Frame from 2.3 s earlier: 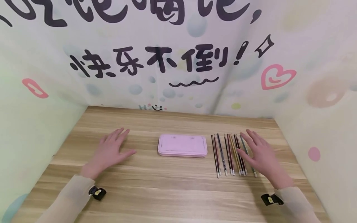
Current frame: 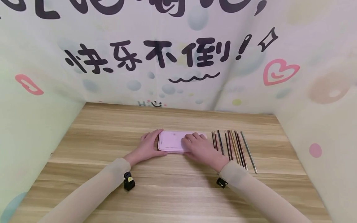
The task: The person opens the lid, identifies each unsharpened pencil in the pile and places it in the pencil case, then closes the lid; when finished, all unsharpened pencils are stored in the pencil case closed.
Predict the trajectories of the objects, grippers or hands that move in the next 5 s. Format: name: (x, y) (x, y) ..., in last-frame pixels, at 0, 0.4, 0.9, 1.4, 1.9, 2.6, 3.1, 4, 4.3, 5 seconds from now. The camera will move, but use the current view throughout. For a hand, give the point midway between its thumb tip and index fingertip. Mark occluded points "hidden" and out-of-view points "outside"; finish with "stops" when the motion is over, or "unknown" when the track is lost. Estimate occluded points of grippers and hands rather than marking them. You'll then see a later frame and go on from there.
right hand: (183, 147) (182, 147) (182, 141) (181, 143) (183, 147) (188, 143) (192, 133) (195, 121) (193, 123) (191, 141)

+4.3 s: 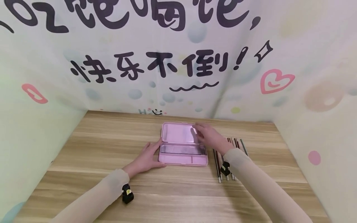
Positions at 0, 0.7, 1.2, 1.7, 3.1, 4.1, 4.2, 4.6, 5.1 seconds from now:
dark red striped pencil: (216, 160) (216, 160) (216, 160) (216, 160) (215, 154) (194, 135) (192, 138) (184, 145) (183, 150)
right hand: (194, 131) (191, 149) (200, 152) (215, 155) (214, 155) (194, 137) (192, 139) (185, 145) (183, 150)

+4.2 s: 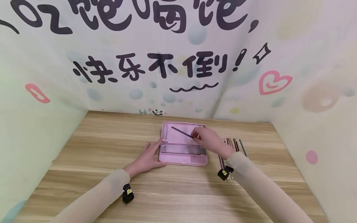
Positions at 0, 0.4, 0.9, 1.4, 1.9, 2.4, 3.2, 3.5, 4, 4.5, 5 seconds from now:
dark red striped pencil: (192, 138) (184, 145) (183, 150) (182, 152) stops
dark blue-gray pencil: (222, 158) (222, 158) (222, 158) (222, 158) (222, 158) (222, 158) (222, 158) (222, 157) (223, 155) (224, 149) (218, 144)
right hand: (192, 139) (185, 145) (183, 150) (183, 152) (188, 150) (214, 149) (222, 156) (221, 156) (222, 154) (222, 148) (217, 142)

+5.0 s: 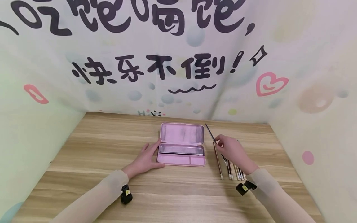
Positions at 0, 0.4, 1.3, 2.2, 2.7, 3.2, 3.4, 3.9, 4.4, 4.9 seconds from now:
dark blue-gray pencil: (216, 144) (207, 141) (183, 146) (181, 151) stops
right hand: (215, 143) (205, 141) (185, 147) (183, 151) (185, 151) (194, 152) (199, 154) (217, 156) (227, 158) (227, 157)

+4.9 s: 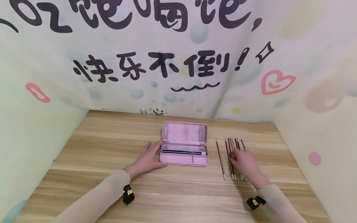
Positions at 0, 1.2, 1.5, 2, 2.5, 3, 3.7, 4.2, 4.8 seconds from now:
red pencil: (232, 159) (232, 154) (231, 150) (224, 144) (209, 140) (194, 140) (185, 146) (184, 149) (184, 150)
right hand: (231, 157) (232, 156) (230, 151) (222, 144) (207, 140) (194, 141) (186, 146) (186, 148) (197, 150)

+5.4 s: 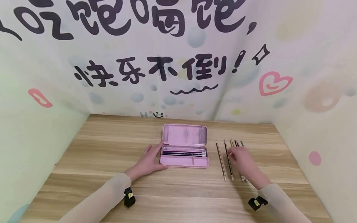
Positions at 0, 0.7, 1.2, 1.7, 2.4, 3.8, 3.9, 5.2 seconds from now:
tan wooden pencil: (236, 160) (236, 160) (235, 160) (234, 159) (233, 152) (195, 147) (192, 147) (185, 150)
right hand: (227, 154) (235, 159) (234, 160) (233, 160) (232, 152) (196, 148) (193, 149) (189, 149)

